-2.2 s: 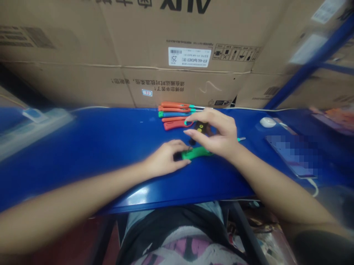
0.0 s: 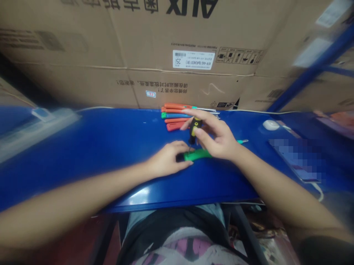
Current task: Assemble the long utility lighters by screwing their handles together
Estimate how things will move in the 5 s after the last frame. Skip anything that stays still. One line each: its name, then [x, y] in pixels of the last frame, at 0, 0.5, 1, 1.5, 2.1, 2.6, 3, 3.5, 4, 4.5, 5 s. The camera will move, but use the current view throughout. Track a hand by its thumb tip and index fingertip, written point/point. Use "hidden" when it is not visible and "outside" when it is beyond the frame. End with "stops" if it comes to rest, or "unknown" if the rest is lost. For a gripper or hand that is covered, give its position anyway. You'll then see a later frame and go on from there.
black and yellow screwdriver: [194, 134] [199, 134] [196, 135] [194, 135] [198, 135] [193, 138] [193, 138] [191, 141] [204, 125] [240, 115] [238, 119]
green utility lighter: [200, 155] [201, 154] [201, 153] [200, 154] [200, 153] [200, 154] [200, 154] [200, 154] [200, 152] [191, 152] [186, 147]
left hand: [192, 163]/[196, 152] [192, 163]/[196, 152] [192, 163]/[196, 152] [192, 163]/[196, 152] [193, 163]/[196, 152] [192, 162]/[196, 154] [192, 163]/[195, 155] [193, 162]/[193, 158] [181, 160]/[186, 154] [172, 158]/[181, 150] [167, 150]/[171, 149]
right hand: [194, 133]/[183, 114] [191, 136]/[187, 128] [198, 132]/[184, 117] [199, 128]/[184, 119] [194, 128]/[188, 118] [194, 134]/[183, 126] [193, 138]/[182, 128] [194, 141]/[181, 133] [211, 114]/[204, 104] [235, 120]/[233, 118] [216, 133]/[215, 132]

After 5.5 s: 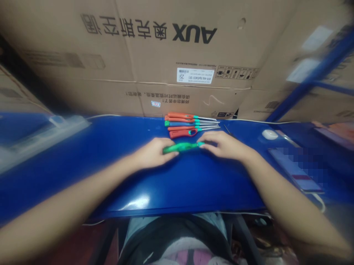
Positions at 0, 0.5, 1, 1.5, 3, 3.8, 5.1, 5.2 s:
green utility lighter: [185, 147] [183, 149] [185, 150] [180, 154] stops
red utility lighter: [188, 133] [188, 133] [188, 133] [186, 135] [177, 147] stops
orange utility lighter: [186, 129] [186, 129] [186, 129] [185, 130] [182, 137] [180, 146] stops
blue utility lighter: [185, 124] [185, 124] [185, 124] [185, 124] [185, 124] [180, 125] [182, 134] [182, 134]
orange utility lighter: [186, 120] [186, 120] [186, 120] [186, 120] [186, 120] [186, 120] [182, 127] [182, 128]
left hand: [179, 153]/[176, 154] [179, 157]/[178, 156] [178, 154]/[180, 150] [172, 141]/[171, 133] [166, 143]/[169, 133] [170, 137]/[169, 132] [172, 136]/[173, 129] [173, 136]/[173, 129]
right hand: [201, 147]/[198, 147] [194, 151]/[192, 152] [194, 150]/[193, 151] [196, 138]/[192, 137] [186, 152]/[183, 142] [189, 133]/[190, 134] [188, 130]/[187, 134] [188, 131]/[187, 135]

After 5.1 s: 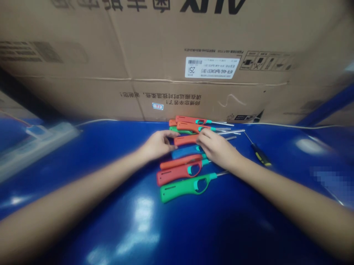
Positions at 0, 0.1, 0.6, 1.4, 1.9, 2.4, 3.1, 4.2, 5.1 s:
black and yellow screwdriver: [257, 151] [257, 151] [257, 151] [257, 151] [257, 151] [257, 151] [262, 141] [165, 147] [234, 141]
green utility lighter: [191, 186] [191, 186] [191, 186] [191, 186] [205, 184] [200, 162] [199, 171] hidden [204, 172]
red utility lighter: [186, 172] [186, 172] [186, 172] [186, 172] [162, 171] [161, 152] [193, 159] stops
orange utility lighter: [189, 160] [189, 160] [189, 160] [189, 160] [166, 159] [165, 144] [188, 151] stops
blue utility lighter: [192, 151] [192, 151] [192, 151] [192, 151] [206, 165] [204, 145] stops
orange utility lighter: [192, 139] [192, 140] [192, 140] [195, 141] [198, 135] stops
orange utility lighter: [196, 128] [196, 128] [194, 127] [200, 125] [203, 141] [207, 183] [204, 175] [204, 175] [208, 178]
left hand: [179, 147]/[179, 137] [180, 147]/[179, 138] [179, 145]/[180, 137] [178, 145]/[180, 136] [203, 195]/[214, 175] [200, 170]/[205, 153] [185, 184]/[181, 173] [188, 210]/[199, 180] [190, 192]/[180, 145]
right hand: [200, 141]/[198, 146] [200, 142]/[198, 146] [200, 137]/[197, 131] [206, 127]/[202, 125] [215, 144]/[211, 144] [218, 186]/[214, 186] [257, 146]/[259, 141] [164, 150]/[162, 145] [260, 122]/[245, 133]

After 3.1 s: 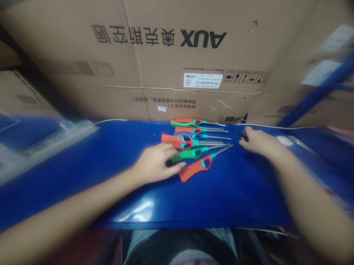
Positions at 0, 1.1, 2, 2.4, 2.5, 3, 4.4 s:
black and yellow screwdriver: [244, 136] [166, 138] [217, 132] [215, 139] [214, 139] [211, 142] [213, 144]
left hand: [182, 163]/[179, 158] [184, 184]/[192, 162] [186, 172]/[179, 137] [184, 165]/[176, 137] [184, 164]/[179, 140] [187, 165]/[186, 162] [185, 166]/[185, 166]
right hand: [239, 140]/[242, 137] [167, 140]/[165, 137] [232, 117]/[225, 126] [227, 120]/[221, 131] [225, 123]/[221, 131] [219, 135]/[219, 133] [216, 137]/[220, 131]

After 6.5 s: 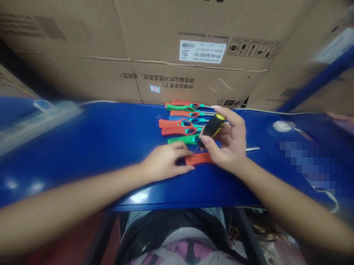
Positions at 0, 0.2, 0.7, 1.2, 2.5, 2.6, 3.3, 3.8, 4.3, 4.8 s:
black and yellow screwdriver: [208, 132] [207, 133] [206, 133] [205, 134] [203, 138] [204, 139] [198, 133] [204, 139] [201, 136] [201, 134]
right hand: [201, 141]/[214, 108] [200, 142]/[213, 109] [198, 144]/[212, 112] [196, 146]/[209, 115] [194, 145]/[199, 118] [193, 145]/[199, 122] [200, 142]/[199, 113] [196, 149]/[197, 120] [203, 140]/[196, 114] [206, 134]/[200, 109]

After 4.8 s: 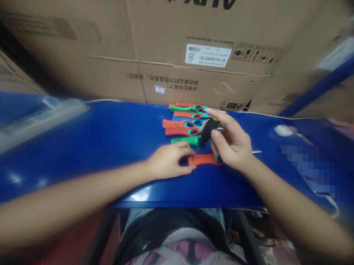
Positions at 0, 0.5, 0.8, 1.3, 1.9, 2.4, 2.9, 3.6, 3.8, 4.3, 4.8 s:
black and yellow screwdriver: [206, 135] [213, 135] [209, 132] [210, 136] [212, 137] [209, 140] [205, 138] [203, 139] [208, 142] [207, 137] [207, 138]
right hand: [211, 135]/[205, 110] [203, 140]/[204, 116] [202, 138]/[204, 113] [211, 136]/[206, 117] [209, 138]/[204, 122] [211, 140]/[204, 116] [206, 141]/[201, 116] [209, 139]/[199, 115] [203, 147]/[199, 127] [212, 137]/[202, 118] [207, 142]/[200, 127]

